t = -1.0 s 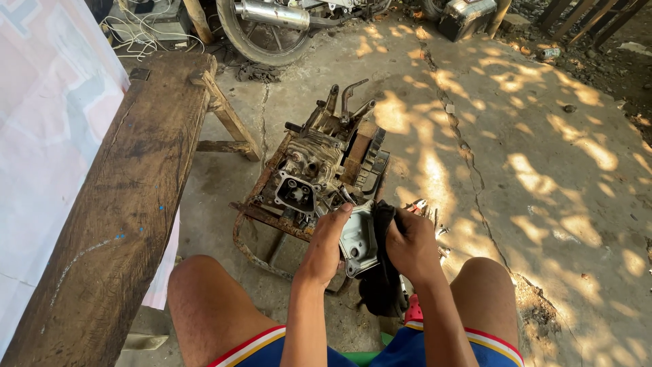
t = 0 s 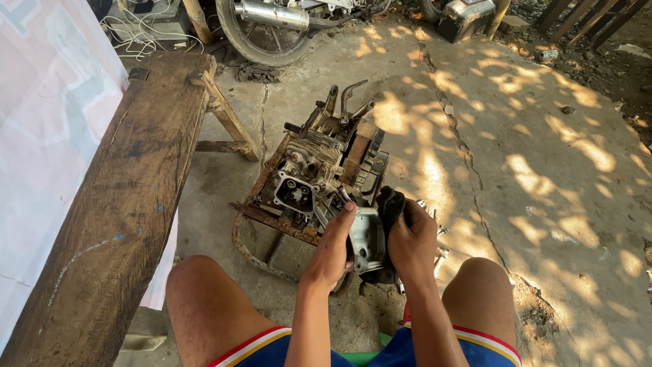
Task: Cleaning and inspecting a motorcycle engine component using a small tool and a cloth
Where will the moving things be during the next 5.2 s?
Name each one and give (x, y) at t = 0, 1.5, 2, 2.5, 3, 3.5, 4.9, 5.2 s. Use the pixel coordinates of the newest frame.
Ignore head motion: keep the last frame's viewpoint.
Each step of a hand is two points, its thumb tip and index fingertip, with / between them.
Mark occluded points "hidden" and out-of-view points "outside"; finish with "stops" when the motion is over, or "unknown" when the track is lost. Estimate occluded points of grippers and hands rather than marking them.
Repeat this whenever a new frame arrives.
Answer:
silver metal valve cover: (365, 241) (342, 192) (355, 193) (415, 186) (459, 195) (331, 214) stops
black cloth: (388, 232) (349, 210) (374, 214) (377, 230) (404, 229) (366, 271) (393, 248) (389, 234)
left hand: (352, 200)/(370, 210) (320, 195)/(346, 192) (362, 201)/(347, 184) (369, 214)/(361, 203) (383, 241)/(396, 223) (325, 210)/(327, 193) (305, 198)/(319, 187) (312, 201)/(326, 182)
right hand: (395, 211)/(379, 208) (346, 222)/(334, 200) (382, 202)/(373, 198) (402, 210)/(398, 206) (428, 193)/(417, 194) (378, 217)/(363, 213) (397, 252)/(396, 225) (371, 245)/(378, 203)

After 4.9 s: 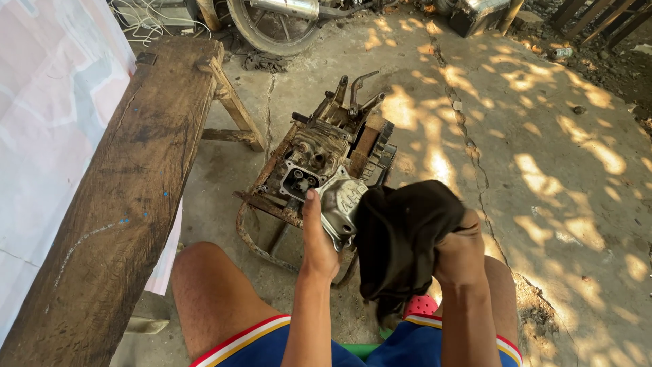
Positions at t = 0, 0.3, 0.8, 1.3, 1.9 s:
silver metal valve cover: (341, 207) (342, 205) (359, 210) (378, 208) (400, 206)
black cloth: (403, 240) (401, 224) (407, 226) (393, 231) (411, 244)
left hand: (317, 186)/(329, 177) (324, 190)/(337, 171) (339, 189)/(353, 174) (401, 201)/(388, 188) (413, 218)/(394, 184)
right hand: (407, 244)/(408, 217) (382, 235)/(390, 194) (386, 202)/(372, 180) (396, 205)/(389, 207) (394, 216)/(384, 196)

